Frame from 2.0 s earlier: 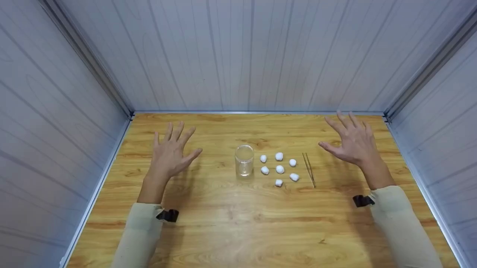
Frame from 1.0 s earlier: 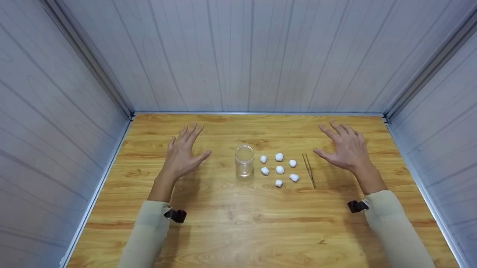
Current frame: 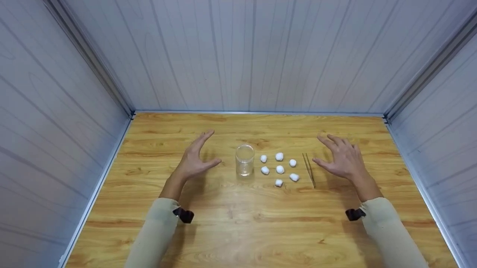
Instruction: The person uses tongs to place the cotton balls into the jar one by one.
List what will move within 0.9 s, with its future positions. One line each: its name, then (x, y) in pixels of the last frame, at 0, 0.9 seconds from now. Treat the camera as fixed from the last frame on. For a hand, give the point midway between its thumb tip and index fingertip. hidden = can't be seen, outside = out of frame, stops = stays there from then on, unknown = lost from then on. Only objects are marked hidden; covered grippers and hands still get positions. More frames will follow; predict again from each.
left hand: (215, 144) (228, 153)
right hand: (314, 146) (308, 157)

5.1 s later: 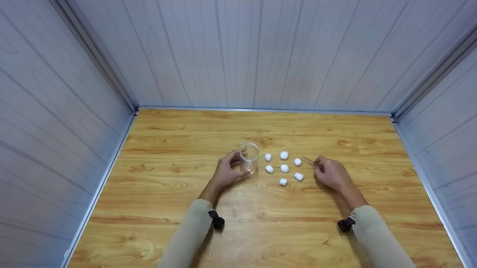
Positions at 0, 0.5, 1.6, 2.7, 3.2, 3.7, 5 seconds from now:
metal tweezers: (314, 164) (318, 160) (312, 156) (299, 156) (296, 157) (295, 157) (301, 145)
white cotton ball: (284, 156) (284, 156) (284, 156) (284, 156) (284, 156) (283, 156) (287, 142)
right hand: (314, 164) (316, 161) (308, 156) (296, 156) (294, 157) (294, 158) (300, 145)

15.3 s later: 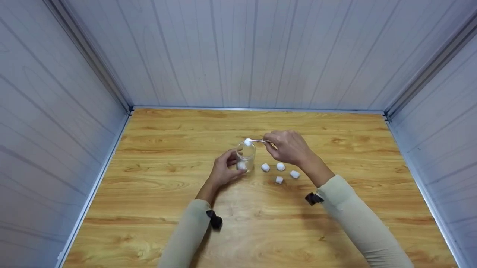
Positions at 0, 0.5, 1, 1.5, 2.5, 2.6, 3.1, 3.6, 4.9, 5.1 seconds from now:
metal tweezers: (262, 141) (261, 141) (264, 144) (272, 145) (280, 150) (280, 151) (275, 154) (273, 157) (274, 164) (274, 165)
white cotton ball: (248, 142) (248, 162) stops
right hand: (262, 141) (262, 142) (264, 145) (273, 147) (279, 151) (279, 151) (277, 154) (275, 157) (275, 164) (276, 165)

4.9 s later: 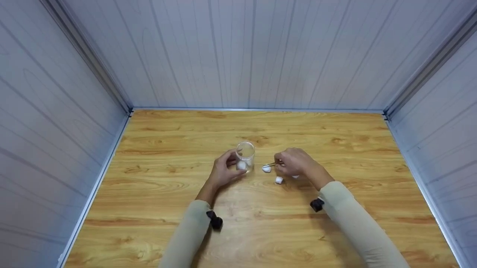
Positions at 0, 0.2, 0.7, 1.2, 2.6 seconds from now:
metal tweezers: (274, 164) (274, 165) (275, 164) (275, 159) (280, 144)
white cotton ball: (267, 169) (267, 170) (268, 170) (267, 165) (270, 148)
right hand: (275, 165) (276, 165) (276, 165) (275, 160) (281, 145)

